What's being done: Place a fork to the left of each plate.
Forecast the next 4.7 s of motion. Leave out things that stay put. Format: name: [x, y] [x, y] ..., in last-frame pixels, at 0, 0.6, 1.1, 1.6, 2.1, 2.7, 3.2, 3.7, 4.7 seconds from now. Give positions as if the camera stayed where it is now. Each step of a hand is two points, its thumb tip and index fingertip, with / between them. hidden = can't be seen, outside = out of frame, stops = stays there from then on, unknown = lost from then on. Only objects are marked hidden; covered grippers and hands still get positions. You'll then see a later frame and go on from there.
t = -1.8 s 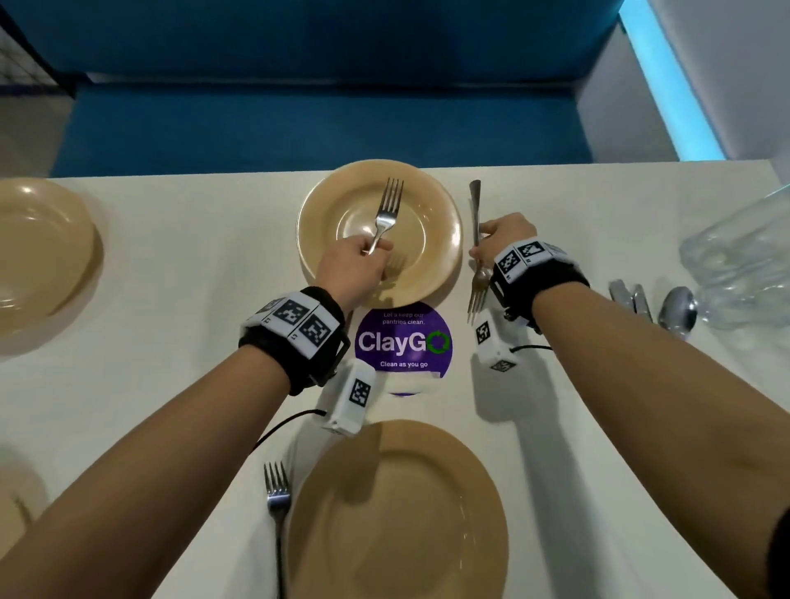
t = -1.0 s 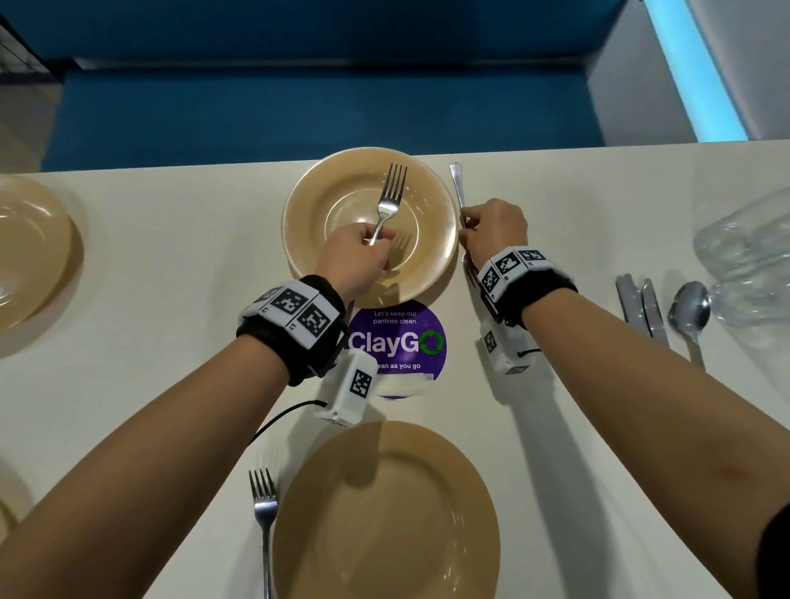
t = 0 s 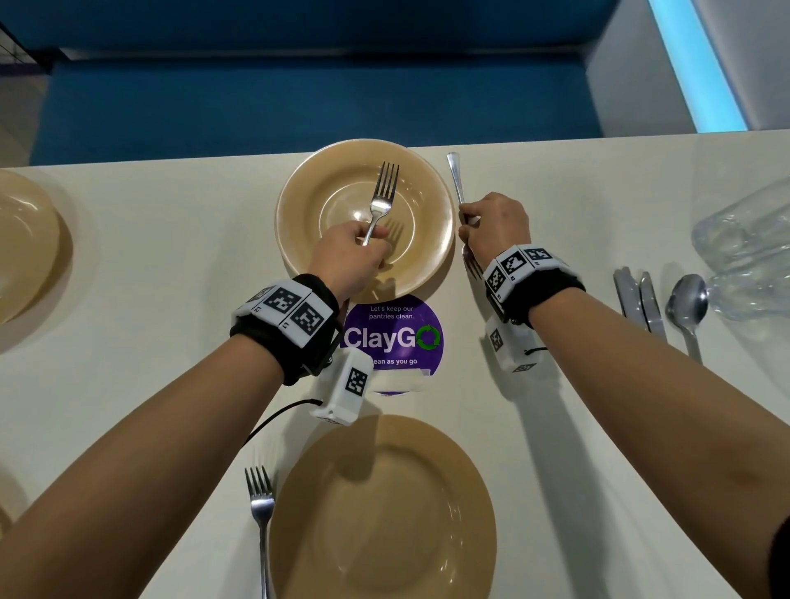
silver fork: [370, 231] [339, 248] [119, 311] [97, 264] [102, 258] [84, 257] [88, 254] [90, 252] [84, 243]
left hand: [383, 245]/[386, 231] [333, 264]/[355, 254] [103, 314]/[96, 323] [24, 226]/[28, 194] [82, 235]/[90, 249] [71, 223]/[59, 233] [75, 219]/[72, 230] [72, 215]/[83, 212] [284, 286]/[293, 248]
right hand: [473, 223]/[465, 213] [350, 242]/[346, 224] [144, 302]/[143, 302] [98, 279]/[104, 276] [106, 261]/[116, 257] [99, 251]/[100, 249] [92, 247]/[96, 243] [90, 243]/[95, 239] [324, 281]/[361, 253]

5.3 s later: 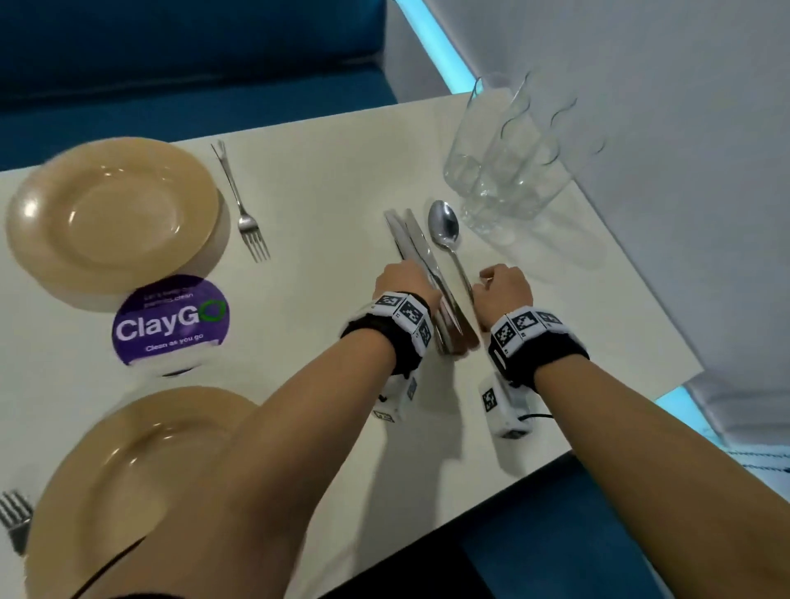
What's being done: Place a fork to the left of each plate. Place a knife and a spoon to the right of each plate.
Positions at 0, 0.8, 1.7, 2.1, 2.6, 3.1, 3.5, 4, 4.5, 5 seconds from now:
silver table knife: [420, 282] [404, 274] [352, 412] [358, 436] [334, 443] [331, 448] [328, 448] [328, 452] stops
silver spoon: [462, 272] [475, 263] [395, 420] [390, 434] [356, 442] [353, 446] [348, 447] stops
left hand: [435, 288]/[420, 296] [411, 288]/[404, 292] [364, 420]/[353, 426] [372, 447]/[360, 456] [335, 448]/[322, 432] [329, 458]/[323, 438] [324, 452]/[318, 432] [328, 457]/[321, 435] stops
right hand: [478, 285]/[482, 276] [466, 272]/[473, 277] [386, 435]/[395, 429] [383, 456]/[390, 422] [353, 447]/[356, 419] [347, 453]/[352, 423] [343, 452]/[346, 423] stops

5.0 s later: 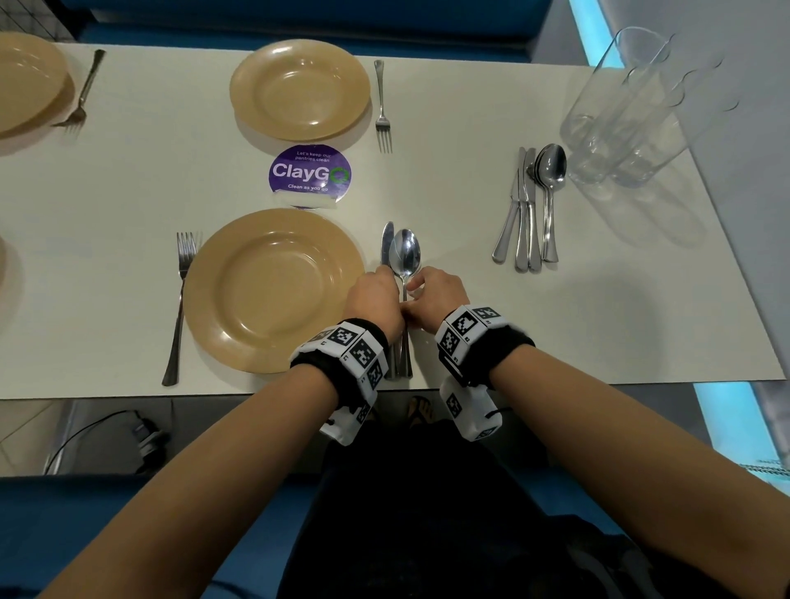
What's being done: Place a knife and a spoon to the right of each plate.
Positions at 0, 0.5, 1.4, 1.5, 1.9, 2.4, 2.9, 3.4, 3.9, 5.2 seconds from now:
silver table knife: hidden [512, 214] [513, 187] [512, 185] [504, 172] [232, 113] [26, 221] [30, 277] [33, 291] [16, 301]
silver spoon: [549, 203] [549, 203] [553, 207] [553, 208] [536, 191] [287, 140] [92, 239] [63, 282] [62, 289] [7, 303]
left hand: [393, 302]/[389, 283] [413, 265]/[406, 243] [533, 218]/[521, 211] [535, 214]/[525, 209] [504, 181]/[500, 204] [231, 127]/[251, 146] [49, 227]/[43, 246] [44, 285]/[33, 307] [36, 296]/[35, 283] [12, 311]/[7, 294]
right hand: [400, 306]/[408, 288] [434, 264]/[442, 258] [547, 221]/[551, 230] [547, 222]/[551, 233] [531, 211]/[529, 220] [280, 169]/[277, 163] [88, 263]/[80, 258] [48, 310]/[66, 294] [49, 292]/[73, 290] [7, 314]/[6, 303]

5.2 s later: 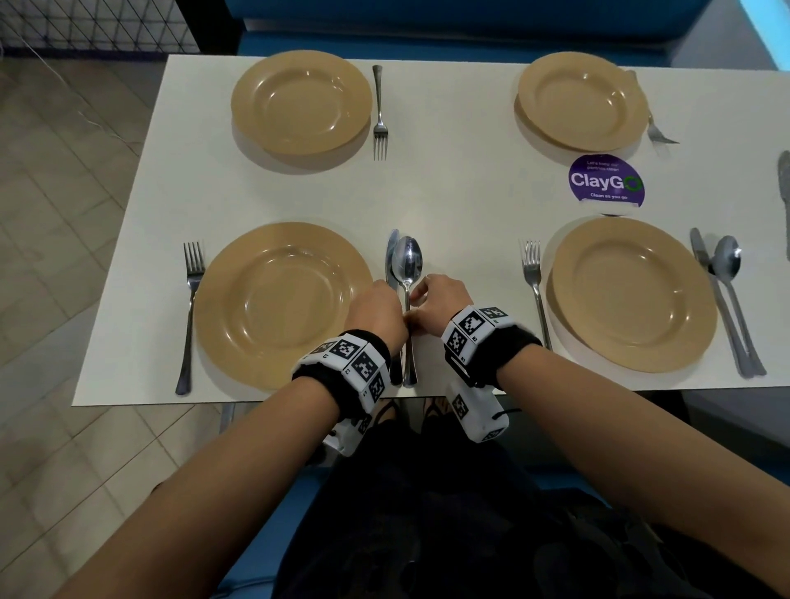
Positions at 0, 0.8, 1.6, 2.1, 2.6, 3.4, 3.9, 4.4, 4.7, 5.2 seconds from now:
silver table knife: [395, 306] [395, 306] [375, 335] stops
silver table knife: [786, 204] [786, 204] [786, 204] [786, 204] [788, 199] [780, 162] [597, 126] [443, 94] [422, 93] [452, 100]
silver spoon: outside outside outside outside outside outside [636, 122] [499, 130] [480, 120] [460, 112]
left hand: [399, 316]/[385, 300] [401, 319]/[385, 300] [444, 237]/[440, 223] [759, 189]/[743, 179] outside/[779, 201] [785, 188]/[763, 201] [599, 125]/[585, 148] [443, 95]/[449, 117] [422, 92]/[431, 108] [452, 93]/[444, 92]
right hand: [410, 319]/[409, 309] [407, 318]/[409, 308] [449, 248]/[458, 246] [754, 192]/[754, 193] outside outside [610, 132]/[623, 141] [503, 127]/[499, 134] [496, 120]/[490, 124] [464, 110]/[462, 87]

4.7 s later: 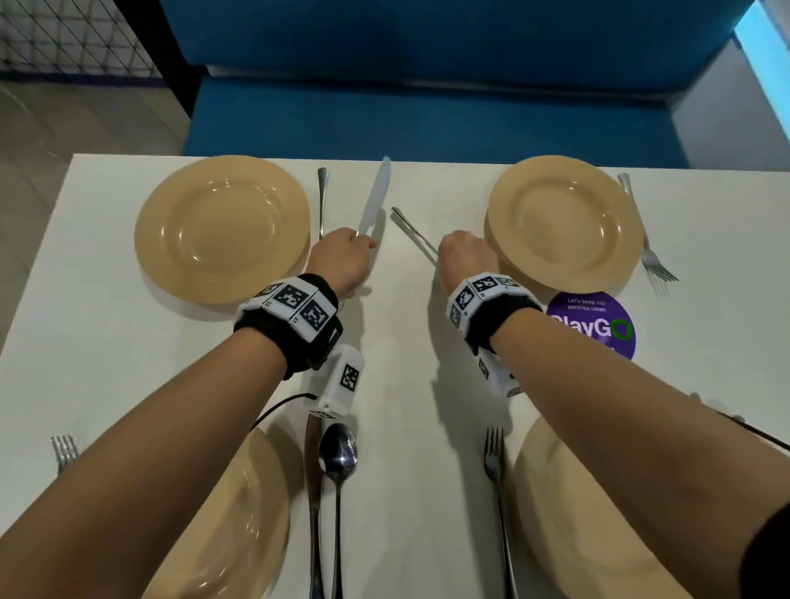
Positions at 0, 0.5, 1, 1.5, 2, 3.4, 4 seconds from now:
silver table knife: [363, 230] [402, 232] [465, 195] [442, 241] [442, 247] [459, 237] [463, 238]
silver spoon: [437, 253] [412, 246] [415, 252] [402, 251] [417, 244] [445, 226] [449, 227]
left hand: [359, 235]/[375, 244] [399, 233]/[393, 222] [419, 230]/[386, 229] [412, 248]/[387, 223] [419, 246]/[409, 216] [441, 226]/[441, 205] [440, 227]/[444, 207]
right hand: [456, 255]/[450, 254] [417, 245]/[415, 216] [461, 194]/[461, 197] [437, 239]/[446, 243] [443, 235]/[439, 227] [464, 223]/[458, 222] [468, 221]/[460, 221]

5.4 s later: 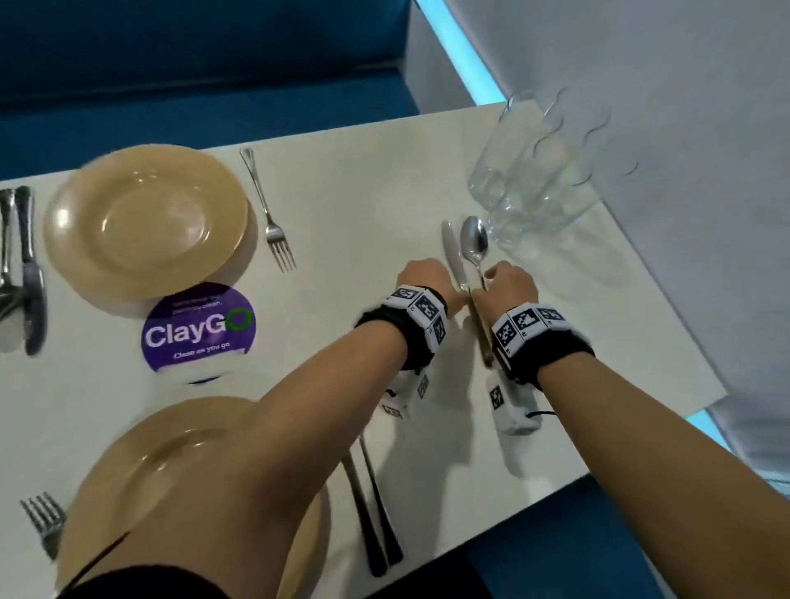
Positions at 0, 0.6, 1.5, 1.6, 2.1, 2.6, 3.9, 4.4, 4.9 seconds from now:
silver table knife: [468, 293] [438, 279] outside outside outside outside outside outside outside
silver spoon: [484, 284] [471, 288] outside outside outside outside outside outside outside
left hand: [470, 290]/[443, 297] [447, 291]/[439, 300] outside outside outside outside outside outside outside
right hand: [475, 289]/[488, 279] [467, 296]/[474, 308] outside outside outside outside outside outside outside

